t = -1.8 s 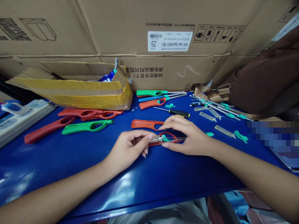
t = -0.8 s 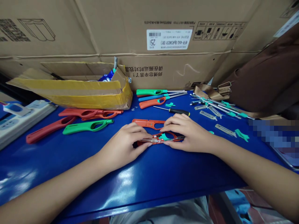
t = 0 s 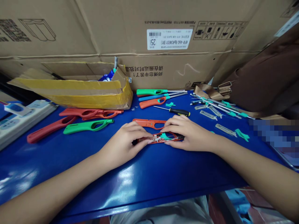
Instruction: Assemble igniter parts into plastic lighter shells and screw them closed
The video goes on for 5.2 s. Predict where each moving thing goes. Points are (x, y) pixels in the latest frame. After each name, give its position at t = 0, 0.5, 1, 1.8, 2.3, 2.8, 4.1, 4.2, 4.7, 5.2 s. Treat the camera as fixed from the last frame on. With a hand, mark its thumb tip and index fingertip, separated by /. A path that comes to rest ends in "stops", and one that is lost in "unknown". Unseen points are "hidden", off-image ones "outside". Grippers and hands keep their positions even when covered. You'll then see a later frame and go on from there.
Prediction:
orange lighter cover half: (150, 124) (150, 124) (150, 124) (150, 124) (150, 124) (150, 124) (150, 124) (149, 124) (157, 119) (159, 132)
left hand: (152, 142)/(156, 139) (151, 142)/(154, 140) (150, 142)/(156, 139) (150, 145)/(163, 141) (150, 144)/(164, 141) (148, 146)/(164, 143) (148, 144)/(148, 142) (149, 143)/(148, 142) (149, 138)/(154, 123) (151, 141)/(156, 130)
right hand: (167, 143)/(161, 135) (169, 151)/(158, 141) (174, 134)/(166, 130) (172, 142)/(174, 141) (171, 142)/(170, 141) (172, 141)/(171, 143) (172, 125)/(167, 123) (172, 125)/(161, 123) (172, 119)/(174, 118) (170, 126)/(166, 125)

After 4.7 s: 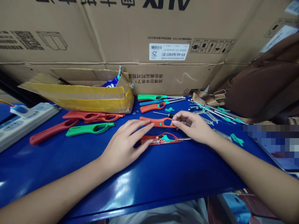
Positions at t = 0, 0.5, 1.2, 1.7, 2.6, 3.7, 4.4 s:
orange lighter cover half: (158, 123) (160, 135) (158, 138) (158, 136) (160, 135) (158, 133) (158, 138)
left hand: (150, 141)/(154, 127) (151, 143)/(156, 133) (149, 143)/(154, 135) (146, 142)/(151, 134) (154, 133)/(155, 133) (148, 139)/(154, 133) (148, 141)/(152, 133)
right hand: (171, 123)/(173, 123) (170, 129)/(166, 129) (167, 143)/(165, 134) (167, 140)/(161, 134) (168, 144)/(163, 131) (174, 135)/(172, 135) (177, 119)/(176, 116)

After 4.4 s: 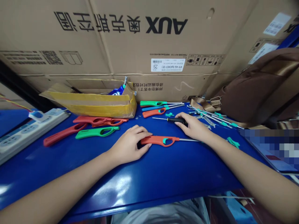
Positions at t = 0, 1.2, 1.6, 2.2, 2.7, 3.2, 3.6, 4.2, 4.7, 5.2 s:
orange lighter shell with igniter and metal tube: (159, 141) (168, 146) stops
orange lighter cover half: (159, 140) (168, 145) stops
black and yellow screwdriver: (174, 119) (168, 111) (172, 118) (172, 119) (173, 119) (174, 125) (174, 125) (173, 127) (170, 129) (169, 130)
left hand: (150, 144)/(154, 136) (157, 151)/(161, 145) (153, 138)/(153, 132) (153, 138)/(155, 138) (154, 140)/(156, 141) (156, 148)/(161, 149) (158, 151)/(164, 146) (159, 155)/(162, 144) stops
right hand: (177, 123)/(176, 120) (170, 105)/(175, 108) (176, 111)/(176, 115) (175, 111)/(175, 115) (176, 111)/(175, 115) (172, 125)/(170, 113) (170, 130)/(174, 110) (167, 132)/(171, 112) (164, 139)/(166, 113) (166, 134)/(165, 111)

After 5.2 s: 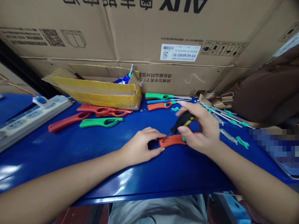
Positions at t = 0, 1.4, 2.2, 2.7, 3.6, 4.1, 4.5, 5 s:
black and yellow screwdriver: (180, 124) (176, 121) (179, 125) (176, 127) (175, 128) (176, 131) (176, 127) (172, 131)
left hand: (164, 149)/(168, 138) (165, 150)/(172, 137) (165, 149)/(171, 140) (165, 149)/(172, 141) (166, 149)/(171, 142) (166, 148)/(170, 144) (166, 149)/(171, 139) (166, 148)/(170, 143)
right hand: (176, 128)/(179, 103) (182, 123)/(173, 103) (174, 129)/(174, 116) (175, 133)/(169, 113) (175, 132)/(166, 120) (172, 136)/(166, 121) (181, 130)/(168, 117) (171, 136)/(162, 120)

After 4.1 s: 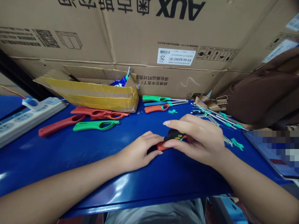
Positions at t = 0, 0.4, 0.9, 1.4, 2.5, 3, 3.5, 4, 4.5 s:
orange lighter shell with igniter and metal tube: (166, 146) (172, 144) (167, 146) (166, 147) (167, 147) (171, 147) (158, 144) (154, 133) (162, 138)
orange lighter cover half: (166, 145) (172, 143) (167, 146) (166, 146) (167, 145) (171, 146) (158, 143) (154, 132) (162, 137)
black and yellow screwdriver: (173, 135) (173, 131) (169, 135) (171, 134) (168, 133) (166, 131) (193, 107) (186, 119) (184, 118)
left hand: (164, 152)/(167, 148) (163, 153)/(168, 142) (164, 152)/(167, 146) (164, 152)/(167, 147) (164, 152)/(166, 148) (164, 152)/(167, 148) (144, 150)/(153, 136) (153, 139)/(151, 133) (159, 135)/(154, 149)
right hand: (169, 140)/(163, 125) (178, 134)/(165, 121) (168, 140)/(159, 123) (165, 139)/(162, 126) (167, 139)/(158, 127) (169, 136)/(158, 129) (190, 107)/(195, 102) (192, 122)/(188, 119) (176, 134)/(172, 132)

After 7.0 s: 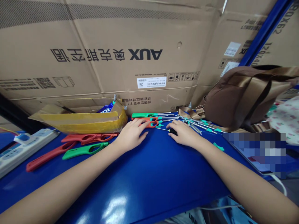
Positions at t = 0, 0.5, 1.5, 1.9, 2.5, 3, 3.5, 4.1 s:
green lighter shell half: (85, 150) (92, 147) (141, 159) (142, 152) (142, 152) (148, 148) stops
green lighter shell half: (85, 152) (93, 149) (144, 161) (147, 158) (153, 167) (154, 166) (153, 161) (152, 162)
clear plastic fuel tank: (189, 133) (189, 133) (189, 133) (189, 133) (189, 133) (190, 130) (163, 150) (164, 150)
left hand: (147, 132)/(150, 124) (95, 150)/(101, 139) (137, 166)/(145, 150) (141, 165)/(141, 139) (141, 155)/(145, 149) (140, 169)/(153, 156) (136, 164)/(151, 154) (141, 169)/(150, 157)
right hand: (170, 133)/(167, 130) (165, 132)/(163, 131) (157, 164)/(158, 155) (159, 143)/(162, 148) (159, 153)/(172, 154) (191, 131)/(192, 132) (165, 152)/(165, 149) (193, 125)/(194, 124)

